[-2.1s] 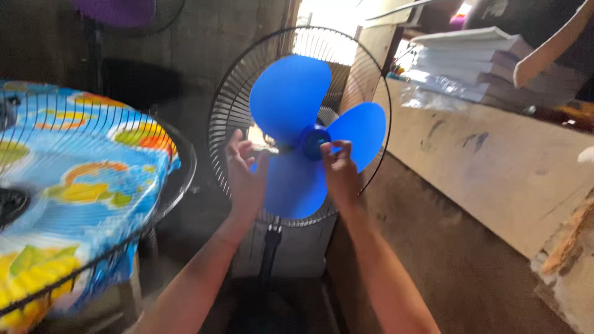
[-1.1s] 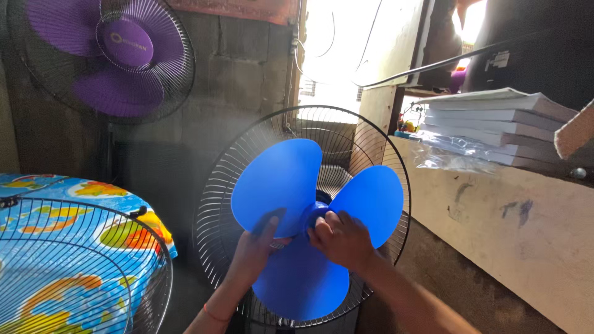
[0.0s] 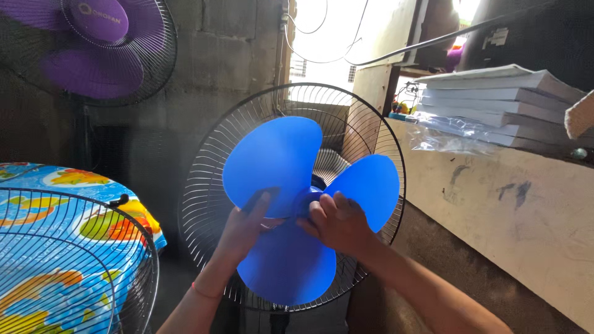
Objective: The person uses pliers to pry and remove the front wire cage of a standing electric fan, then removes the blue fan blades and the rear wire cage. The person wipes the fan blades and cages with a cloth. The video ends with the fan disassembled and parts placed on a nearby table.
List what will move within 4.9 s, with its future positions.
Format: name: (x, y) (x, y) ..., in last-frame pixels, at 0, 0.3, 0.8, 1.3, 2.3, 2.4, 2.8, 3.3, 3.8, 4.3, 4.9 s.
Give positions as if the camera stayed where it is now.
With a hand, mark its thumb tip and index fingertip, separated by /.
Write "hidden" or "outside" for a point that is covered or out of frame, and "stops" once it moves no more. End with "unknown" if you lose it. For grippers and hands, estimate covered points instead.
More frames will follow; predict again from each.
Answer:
blue three-blade fan propeller: (310, 204) (310, 205) (310, 203) (312, 196) (307, 199) (306, 200) (297, 200) (290, 209) (293, 209) (291, 209) (293, 204)
blue blade cap: (314, 209) (314, 207) (315, 209) (316, 198) (310, 205) (309, 206) (301, 206) (292, 215) (299, 215) (299, 212) (301, 208)
left hand: (266, 195)/(278, 192) (269, 199)/(280, 192) (268, 197)/(279, 190) (270, 195)/(280, 187) (265, 185)/(275, 179) (264, 185)/(274, 179) (258, 189)/(266, 183) (252, 197)/(261, 191) (255, 196)/(263, 191) (253, 195)/(262, 190) (254, 193)/(261, 186)
right hand: (302, 218)/(318, 209) (308, 212)/(317, 210) (301, 217)/(323, 201) (307, 201)/(321, 195) (305, 225)/(320, 208) (305, 229)/(321, 207) (298, 228)/(313, 202) (294, 233)/(297, 206) (291, 224)/(309, 205) (291, 223)/(316, 218) (293, 225)/(320, 213)

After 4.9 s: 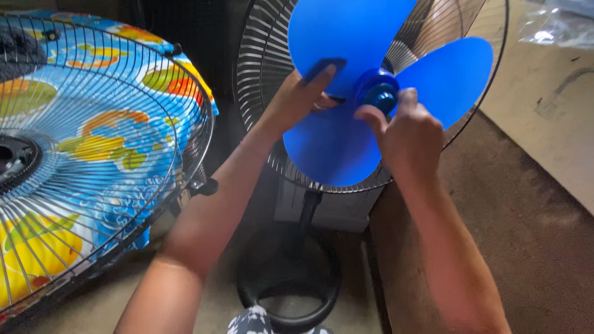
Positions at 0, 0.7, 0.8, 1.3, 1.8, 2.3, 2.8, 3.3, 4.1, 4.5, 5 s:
blue three-blade fan propeller: (375, 90) (373, 96) stops
blue blade cap: (381, 98) (377, 106) (377, 105) (376, 107) (377, 106) (379, 108) (376, 109) (378, 108) (375, 111) (376, 107) (383, 120)
right hand: (365, 118)/(401, 110) (365, 122)/(396, 99) (372, 116)/(388, 101) (369, 119)/(385, 99) (371, 120)/(390, 101) (367, 121)/(395, 112) (361, 132)/(399, 101) (364, 127)/(398, 103) (364, 129)/(398, 96) (368, 128)/(400, 117) (377, 124)/(401, 123)

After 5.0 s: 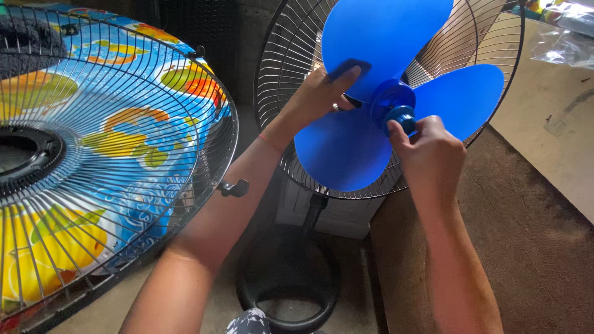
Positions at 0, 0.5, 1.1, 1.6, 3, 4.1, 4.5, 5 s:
blue three-blade fan propeller: (391, 101) (422, 94) (407, 95) (393, 91) (154, 105) stops
blue blade cap: (401, 121) (180, 109) (93, 159) (93, 159) hidden hidden hidden hidden
black rear wire fan cage: (387, 81) (387, 81) (387, 81) (386, 73) (391, 63) (382, 87) (388, 89) (382, 85)
black plastic lock nut: hidden hidden hidden hidden (394, 82) (390, 99) (402, 98) (394, 97)
left hand: (356, 72)/(359, 74) (348, 84)/(358, 80) (324, 132)/(311, 112) (285, 111)/(282, 100) (286, 102)/(289, 89) (291, 112)/(292, 102) (295, 109)/(296, 99) (290, 113)/(291, 103)
right hand: (393, 126)/(417, 125) (225, 100)/(224, 31) (370, 118)/(426, 62) (372, 113)/(407, 66) (239, 1)/outside (378, 111)/(397, 80) (387, 116)/(412, 77) (377, 96)/(406, 83)

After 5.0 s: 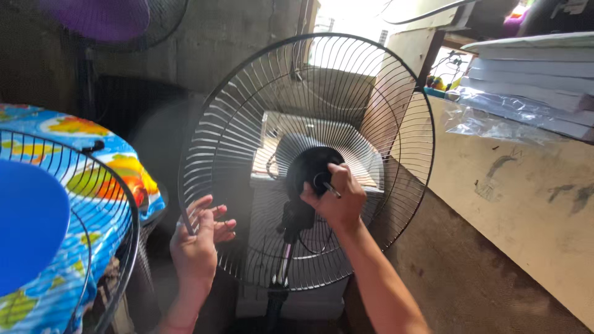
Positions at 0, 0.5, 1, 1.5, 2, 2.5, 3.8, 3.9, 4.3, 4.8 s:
black rear wire fan cage: (312, 167) (312, 181) (304, 229) (304, 160) (317, 152) outside outside outside outside outside
black plastic lock nut: (323, 183) (320, 196) (317, 184) (313, 170) (313, 150) (318, 192) (312, 193) (307, 190) (319, 189) (318, 182)
left hand: (207, 214)/(209, 200) (208, 220)/(210, 203) (217, 225)/(223, 217) (193, 191)/(199, 180) outside outside outside outside outside outside
right hand: (306, 182)/(333, 168) (320, 210)/(350, 188) unknown

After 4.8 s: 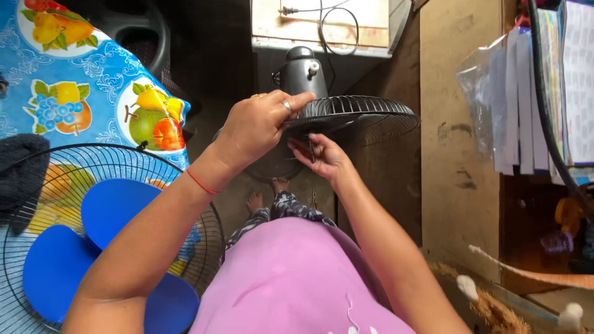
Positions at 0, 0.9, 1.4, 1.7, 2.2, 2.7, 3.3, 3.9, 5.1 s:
black plastic lock nut: (307, 142) (311, 136) (313, 133) (316, 134) (313, 131) (312, 135) (313, 135) (315, 137) (320, 134)
right hand: (314, 134)/(303, 135) (321, 129)/(310, 132) (325, 134)/(313, 136) (309, 135)/(319, 132) (321, 127)/(308, 129) (321, 127)/(308, 127) (326, 127)/(309, 126) (311, 139)/(316, 137) (318, 135)/(321, 134)

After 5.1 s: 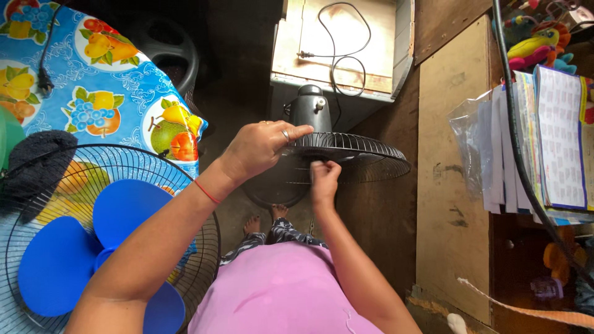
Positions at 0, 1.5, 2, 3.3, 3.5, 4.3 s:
black rear wire fan cage: (321, 155) (322, 154) (320, 153) (110, 204) (52, 246) (77, 271)
black plastic lock nut: (321, 161) (323, 162) (324, 161) (235, 190) (173, 212) (135, 273)
left hand: (286, 141)/(311, 127) (281, 142)/(302, 128) (282, 142)/(304, 129) outside outside outside
right hand: (319, 161)/(322, 161) (314, 160)/(324, 159) (314, 162)/(330, 159) (184, 232)/(164, 215) (136, 259)/(85, 255) (183, 195)/(182, 198)

